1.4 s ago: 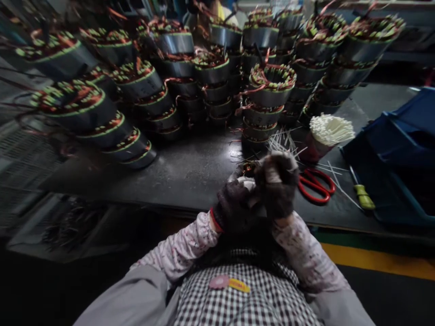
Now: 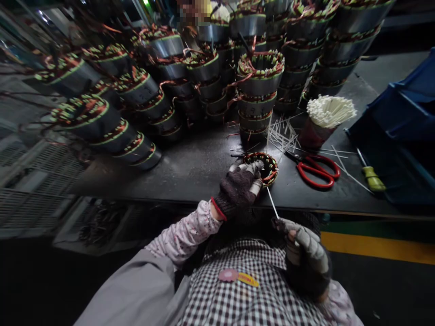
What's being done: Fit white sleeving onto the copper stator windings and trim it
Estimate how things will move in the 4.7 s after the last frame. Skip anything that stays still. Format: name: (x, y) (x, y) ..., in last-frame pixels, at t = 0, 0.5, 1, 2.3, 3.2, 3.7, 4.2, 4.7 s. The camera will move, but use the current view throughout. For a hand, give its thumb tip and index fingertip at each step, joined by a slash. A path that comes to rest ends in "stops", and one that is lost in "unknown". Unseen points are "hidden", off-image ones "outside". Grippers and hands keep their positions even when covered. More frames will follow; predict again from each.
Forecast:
red-handled scissors: (313, 169) (313, 169) (313, 169) (313, 169) (300, 185) (295, 175) (303, 194) (298, 165)
copper-wound stator: (260, 171) (258, 172) (257, 170) (253, 166) (255, 173) (256, 171) (254, 172) (237, 148)
thin white sleeving strip: hidden (268, 189) (268, 183) hidden hidden (277, 174) hidden hidden
left hand: (259, 180)/(263, 166) (261, 180)/(264, 177) (264, 182)/(265, 183) (264, 188)/(266, 186) (254, 188)/(250, 169) (252, 188)/(248, 170) (256, 187)/(248, 164) (245, 159)/(245, 162)

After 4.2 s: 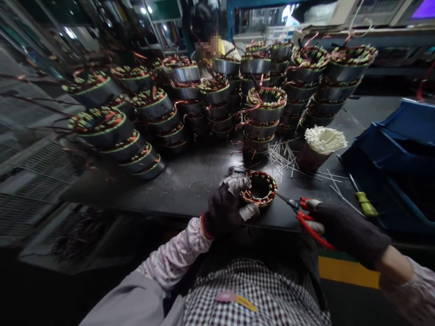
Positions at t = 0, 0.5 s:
red-handled scissors: (303, 214) (297, 184)
copper-wound stator: (258, 189) (244, 165)
left hand: (259, 204)/(253, 181) (251, 177)/(250, 179)
right hand: (300, 215)/(301, 207) (301, 184)/(297, 181)

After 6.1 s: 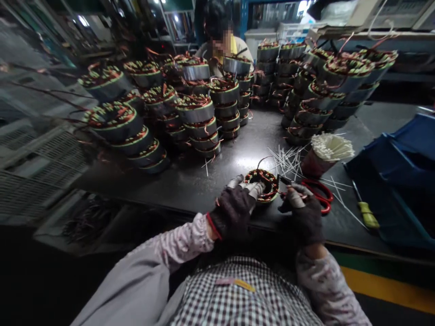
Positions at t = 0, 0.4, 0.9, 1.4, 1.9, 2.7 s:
thin white sleeving strip: hidden hidden hidden (280, 217) (274, 202) (279, 198)
right hand: (285, 186)/(284, 190) (316, 178)/(315, 178) unknown

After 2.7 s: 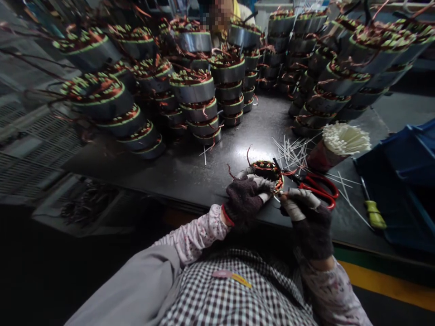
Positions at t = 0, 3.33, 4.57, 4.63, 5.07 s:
thin white sleeving strip: hidden (274, 219) (274, 195) stops
left hand: (272, 191)/(275, 190) (263, 193)/(268, 184) (270, 192)/(271, 192) stops
right hand: (281, 196)/(280, 194) (286, 255)/(284, 255) (277, 200)/(275, 197) stops

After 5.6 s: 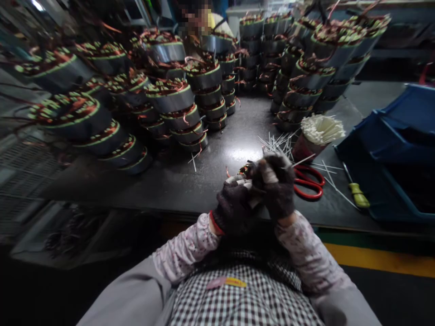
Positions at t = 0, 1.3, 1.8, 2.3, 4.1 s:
copper-wound stator: (248, 177) (259, 179) (259, 179) (255, 181) (252, 180)
thin white sleeving strip: (302, 161) (293, 175) (295, 177) (293, 166) (310, 168)
left hand: (261, 196)/(260, 192) (257, 194)/(264, 179) (250, 181)/(259, 174) (250, 188)/(254, 175) (262, 203)/(260, 195)

